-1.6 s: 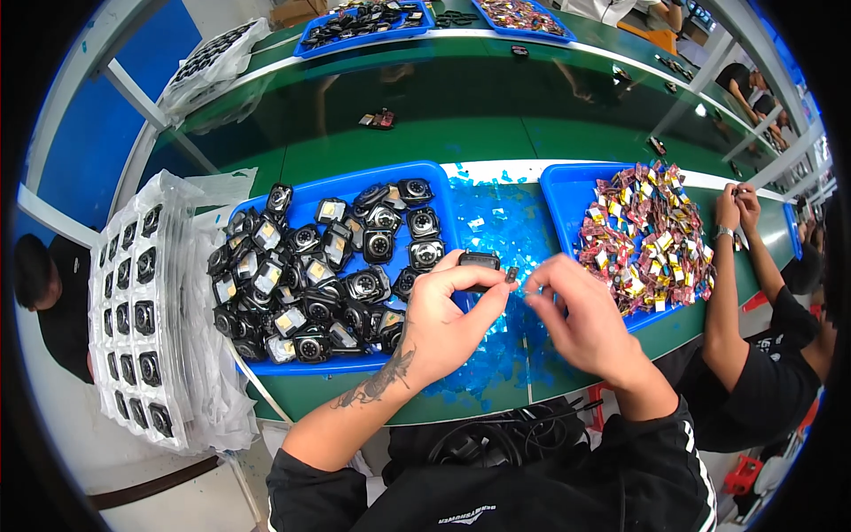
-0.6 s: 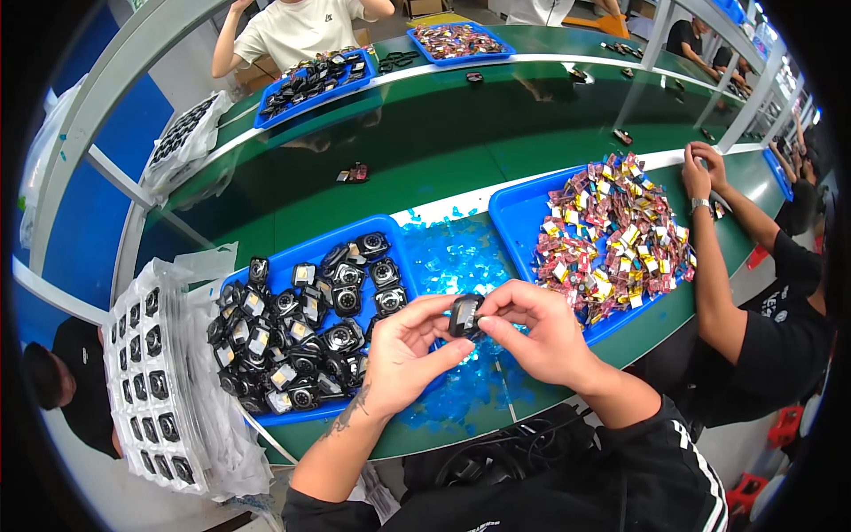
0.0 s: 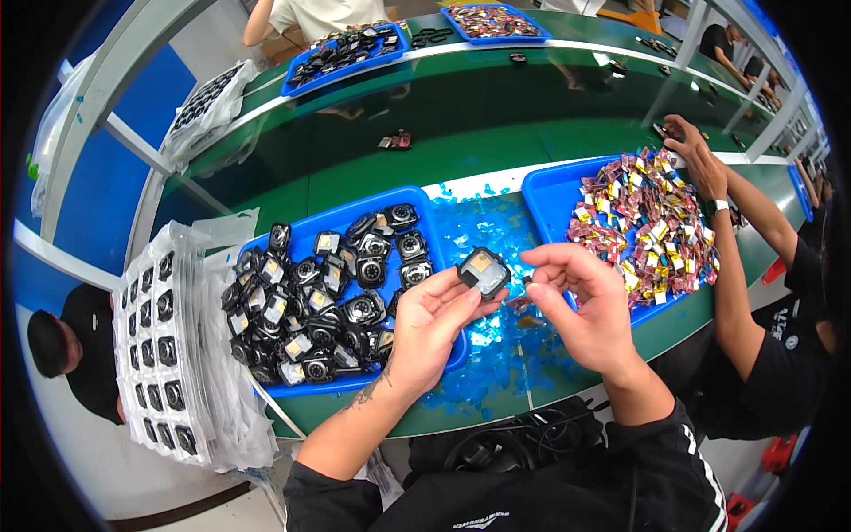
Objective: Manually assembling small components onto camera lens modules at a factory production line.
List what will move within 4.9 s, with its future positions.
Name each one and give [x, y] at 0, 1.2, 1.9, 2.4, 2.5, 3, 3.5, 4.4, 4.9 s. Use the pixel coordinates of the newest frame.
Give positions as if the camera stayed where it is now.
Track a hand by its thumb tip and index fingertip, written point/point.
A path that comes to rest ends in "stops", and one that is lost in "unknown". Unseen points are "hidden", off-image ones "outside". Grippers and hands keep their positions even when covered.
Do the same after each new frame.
black camera lens module: [484, 273] [537, 317] [514, 319] [512, 317] [519, 318] [528, 318] [531, 321] [539, 311] [520, 351]
left hand: [476, 292]/[489, 267] [506, 331]/[514, 283] [515, 329]/[509, 313] [489, 298]/[509, 305] [487, 297]/[510, 308] [509, 339]/[517, 308] [517, 350]/[523, 317] [521, 308]/[529, 283] [521, 373]/[512, 344]
right hand: [532, 287]/[528, 267] [544, 323]/[540, 286] [534, 334]/[535, 296] [528, 331]/[520, 297] [528, 339]/[519, 312] [535, 344]/[541, 296] [532, 347]/[539, 290] [545, 338]/[549, 302] [517, 352]/[520, 329]

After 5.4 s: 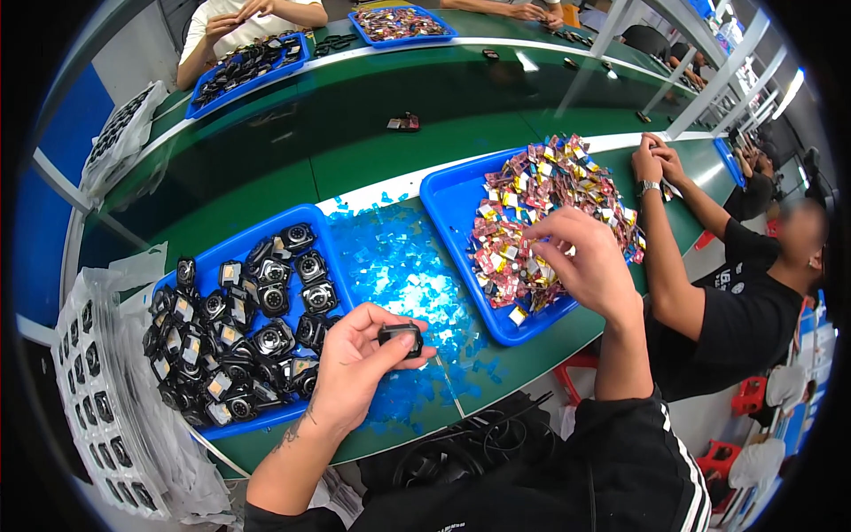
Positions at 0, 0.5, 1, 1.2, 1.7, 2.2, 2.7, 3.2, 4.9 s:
black camera lens module: [400, 340] [397, 325] [348, 327] [341, 335] [363, 323] [390, 319] [405, 326] [316, 347] [392, 327]
small red circuit board with battery: hidden [486, 292] [367, 349] [324, 367] [360, 358] [400, 352] [408, 361] [322, 372] [383, 343]
left hand: [407, 333]/[404, 323] [392, 316]/[409, 302] [385, 315]/[389, 294] [395, 326]/[398, 295] [409, 340]/[402, 296] [412, 345]/[404, 302] [407, 348]/[406, 309] [402, 339]/[417, 312] [419, 344]/[412, 296]
right hand: [542, 242]/[538, 232] [504, 292]/[499, 282] [489, 304]/[482, 293] [428, 329]/[417, 315] [427, 330]/[425, 320] [431, 326]/[431, 322] [426, 331]/[447, 308] [443, 326]/[439, 310] [433, 332]/[441, 291]

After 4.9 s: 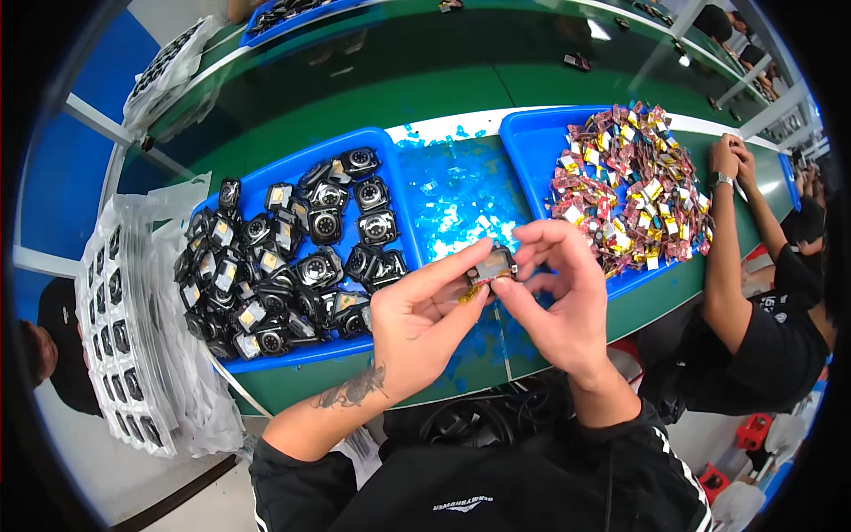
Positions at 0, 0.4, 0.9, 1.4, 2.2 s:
black camera lens module: [493, 266] [388, 171] [447, 86] [320, 89] hidden
small red circuit board with battery: [479, 286] [393, 196] [430, 85] [304, 85] hidden
left hand: [481, 294]/[482, 239] [439, 259]/[376, 192] outside unknown
right hand: [498, 284]/[514, 239] [453, 175]/[450, 133] [457, 89]/[464, 77] [519, 402]/[506, 402] [401, 148]/[393, 144]

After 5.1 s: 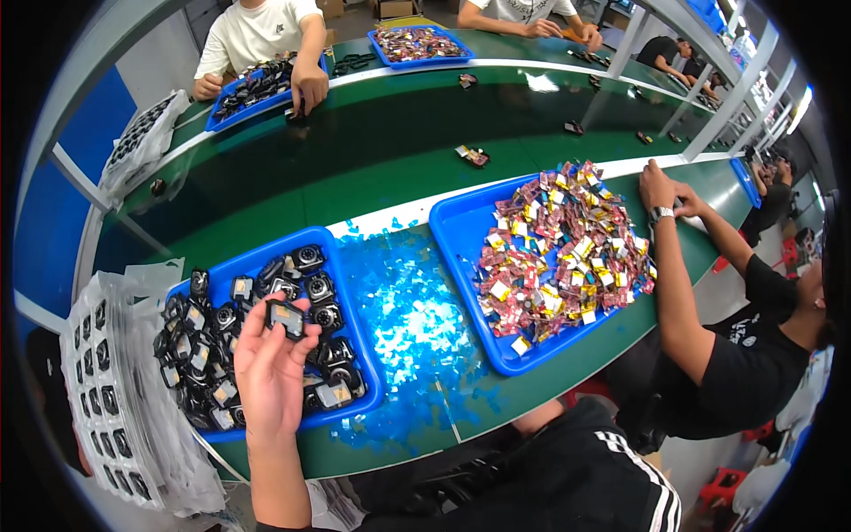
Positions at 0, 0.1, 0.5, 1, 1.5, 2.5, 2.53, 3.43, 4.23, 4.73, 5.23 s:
black camera lens module: [286, 319] [295, 316] [308, 324] [329, 327] [337, 324] [405, 317] [406, 318] [406, 321] [413, 322] [407, 323] [415, 326]
left hand: [276, 322]/[279, 293] [287, 314]/[290, 288] [300, 320]/[304, 294] [324, 332]/[321, 297] [337, 334]/[327, 288] [439, 356]/[441, 336] [439, 355]/[440, 336] [430, 348]/[430, 334] [437, 350]/[440, 333] [430, 346]/[436, 330] [438, 353]/[440, 334]
right hand: [607, 228]/[614, 217] [537, 365]/[547, 351] [540, 419]/[538, 409] [601, 389]/[591, 384] [552, 248]/[557, 238] [439, 321]/[444, 310] [438, 323]/[443, 311] [437, 324]/[446, 316] [446, 331]/[455, 316] [442, 330]/[452, 326] [446, 334]/[454, 304]

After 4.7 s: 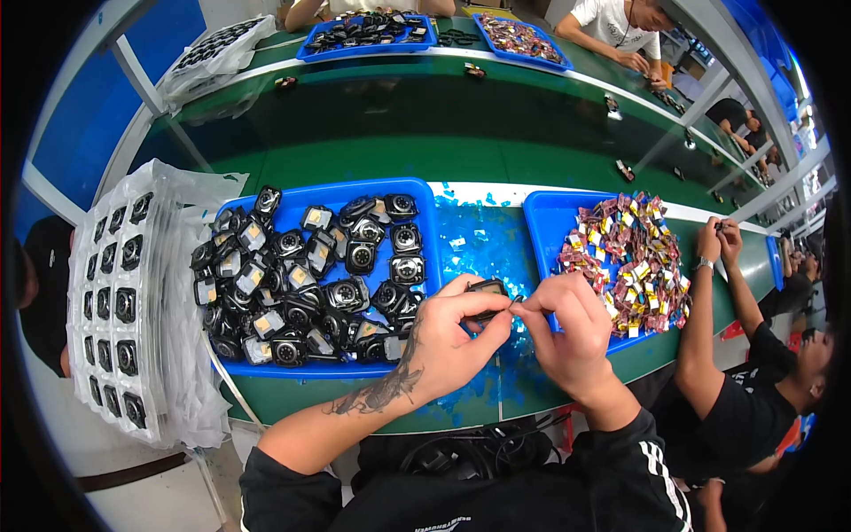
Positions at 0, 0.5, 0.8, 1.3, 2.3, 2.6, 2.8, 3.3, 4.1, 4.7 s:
black camera lens module: [484, 294] [494, 299] [493, 298] [494, 297] [499, 279] [506, 293] [513, 295] [525, 296] stops
small red circuit board with battery: [516, 307] [523, 312] [526, 310] [524, 307] [526, 303] [509, 340] [522, 321] [528, 326] [541, 323] [536, 335]
left hand: [503, 320]/[511, 306] [511, 327]/[516, 310] [512, 326]/[516, 311] [511, 324]/[516, 309] [495, 294]/[489, 252] [504, 309]/[507, 270] [508, 316]/[514, 276] [510, 324]/[514, 276] [508, 319]/[505, 266] [507, 327]/[525, 303]
right hand: [519, 306]/[535, 303] [527, 310]/[539, 283] [531, 311]/[540, 302] [528, 309]/[537, 304] [542, 309]/[545, 301] [518, 303]/[516, 287] [521, 304]/[526, 291] [522, 308]/[532, 302] [535, 302]/[556, 266] [544, 325]/[538, 317]

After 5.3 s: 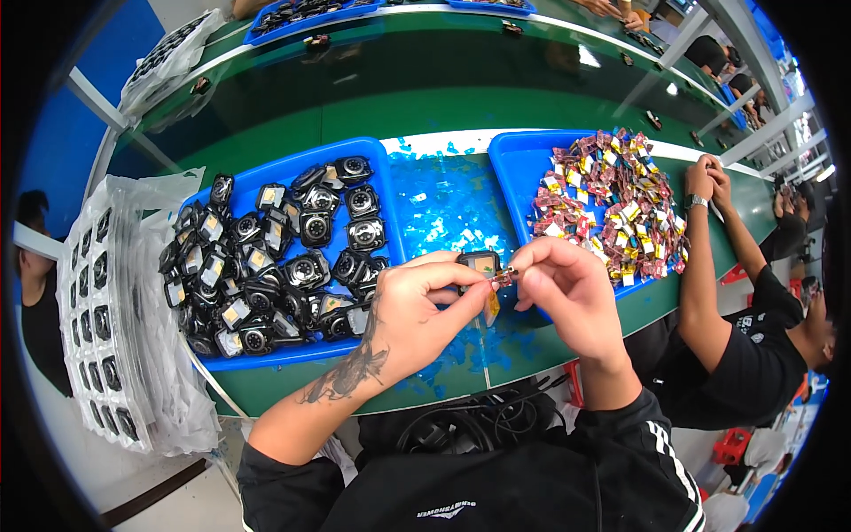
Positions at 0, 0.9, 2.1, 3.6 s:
black camera lens module: [479, 266] [469, 259] [495, 84] [495, 84]
small red circuit board with battery: [500, 282] [477, 283] [488, 73] [488, 73]
black camera lens module: hidden hidden [347, 183] [444, 243]
left hand: [485, 291]/[490, 280] [475, 285]/[473, 230] [364, 310]/[329, 258] [480, 276]/[480, 268]
right hand: [516, 273]/[517, 268] [486, 274]/[509, 240] [362, 212]/[362, 189] [512, 259]/[505, 254]

